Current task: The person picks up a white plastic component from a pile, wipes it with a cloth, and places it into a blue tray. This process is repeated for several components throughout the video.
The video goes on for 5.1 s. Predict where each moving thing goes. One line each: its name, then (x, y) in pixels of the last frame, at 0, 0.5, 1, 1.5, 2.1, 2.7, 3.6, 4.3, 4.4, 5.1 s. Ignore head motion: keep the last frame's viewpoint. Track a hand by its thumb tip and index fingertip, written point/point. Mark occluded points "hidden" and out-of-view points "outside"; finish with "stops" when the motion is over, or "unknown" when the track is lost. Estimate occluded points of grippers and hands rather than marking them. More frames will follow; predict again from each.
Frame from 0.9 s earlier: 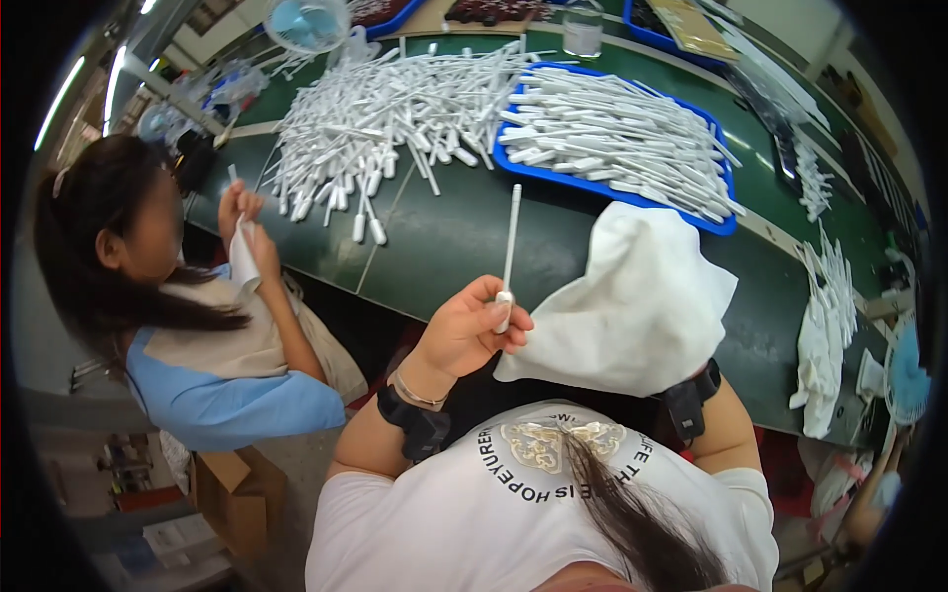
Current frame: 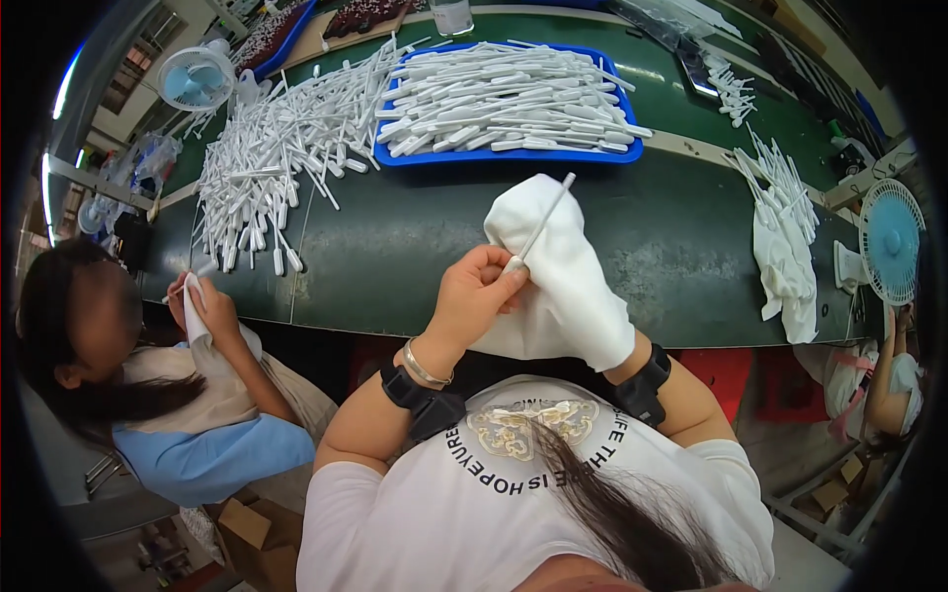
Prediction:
white plastic stick with thick end: (539, 228) (528, 275) (519, 280) (510, 288) (502, 289) (606, 212) (482, 263) (535, 265) (550, 268) (599, 282)
white wiping cloth: (554, 284) (574, 275) (566, 288) (572, 287) (592, 290) (591, 299) (581, 313) (597, 306) (600, 307) (627, 331)
left hand: (520, 273)/(516, 269) (520, 302)/(515, 292) (504, 295)/(506, 286) (476, 312)/(474, 308) (455, 309)/(468, 321) (523, 270)/(531, 274) (470, 251)/(478, 254) (567, 279)/(561, 280) (567, 278)/(563, 278) (617, 307)/(611, 298)
right hand: (534, 238)/(525, 211) (554, 245)/(570, 209) (531, 269)/(554, 248) (560, 258)/(576, 219) (590, 268)/(607, 253) (579, 234)/(557, 241) (548, 266)/(549, 256) (576, 256)/(573, 232) (581, 257)/(577, 234) (608, 287)/(590, 270)

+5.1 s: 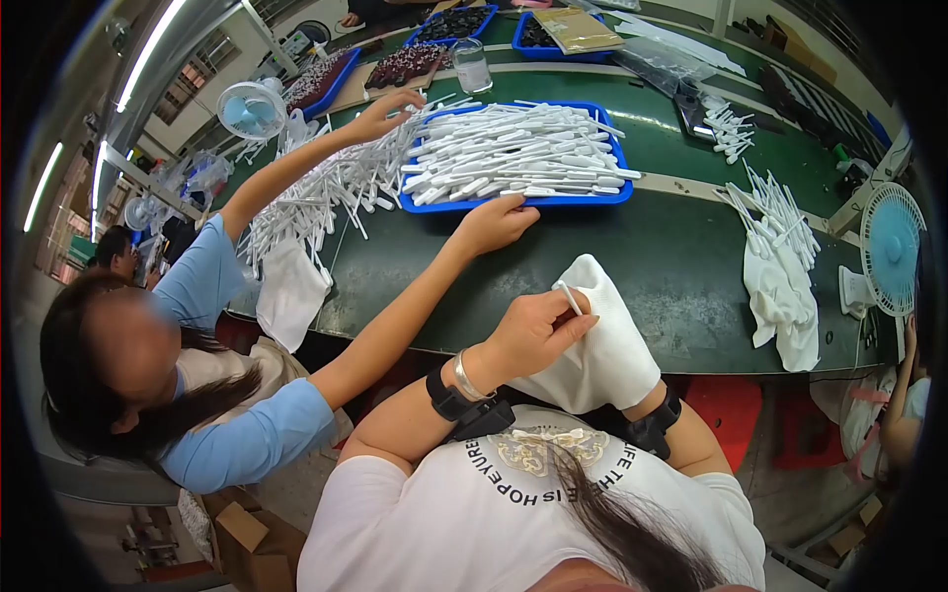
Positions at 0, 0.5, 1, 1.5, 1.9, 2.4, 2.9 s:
white plastic stick with thick end: (573, 302) (549, 294) (592, 317) hidden hidden hidden hidden
white wiping cloth: (598, 346) (604, 335) (617, 337) (625, 333) (646, 330) (668, 329) (666, 335)
left hand: (590, 324)/(586, 317) (565, 294)/(566, 302) (539, 306)/(542, 308) (474, 171)/(473, 176) (446, 204)/(440, 200) (470, 456)/(476, 440) (499, 463)/(503, 442)
right hand: (579, 305)/(566, 292) (605, 277)/(589, 271) (635, 282)/(613, 264) (633, 277)/(611, 277) (663, 274)/(637, 267) (697, 275)/(672, 260) (699, 286)/(683, 272)

